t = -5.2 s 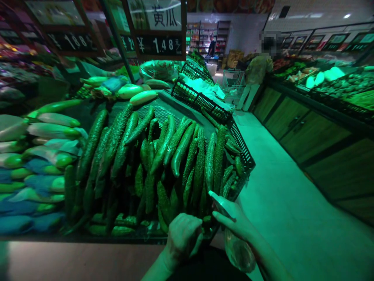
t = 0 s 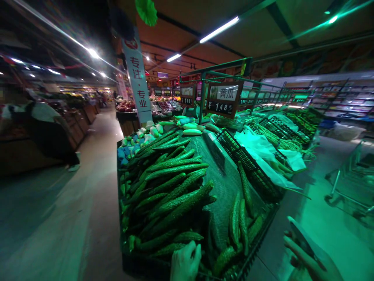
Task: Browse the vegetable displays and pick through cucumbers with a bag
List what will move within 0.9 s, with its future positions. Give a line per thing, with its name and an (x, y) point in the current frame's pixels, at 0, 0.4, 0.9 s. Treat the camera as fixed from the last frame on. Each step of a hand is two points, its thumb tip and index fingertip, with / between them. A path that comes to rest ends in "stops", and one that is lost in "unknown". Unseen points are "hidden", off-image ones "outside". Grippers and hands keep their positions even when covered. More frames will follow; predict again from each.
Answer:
smartphone: (303, 241) (255, 235) (255, 246)
clear plastic bag with produce: (299, 275) (262, 277) outside
left hand: (194, 246)/(196, 256) (199, 245)/(201, 251) (198, 243)/(202, 245)
right hand: (287, 236)/(289, 222) (244, 236)/(240, 218) (249, 251)/(239, 226)

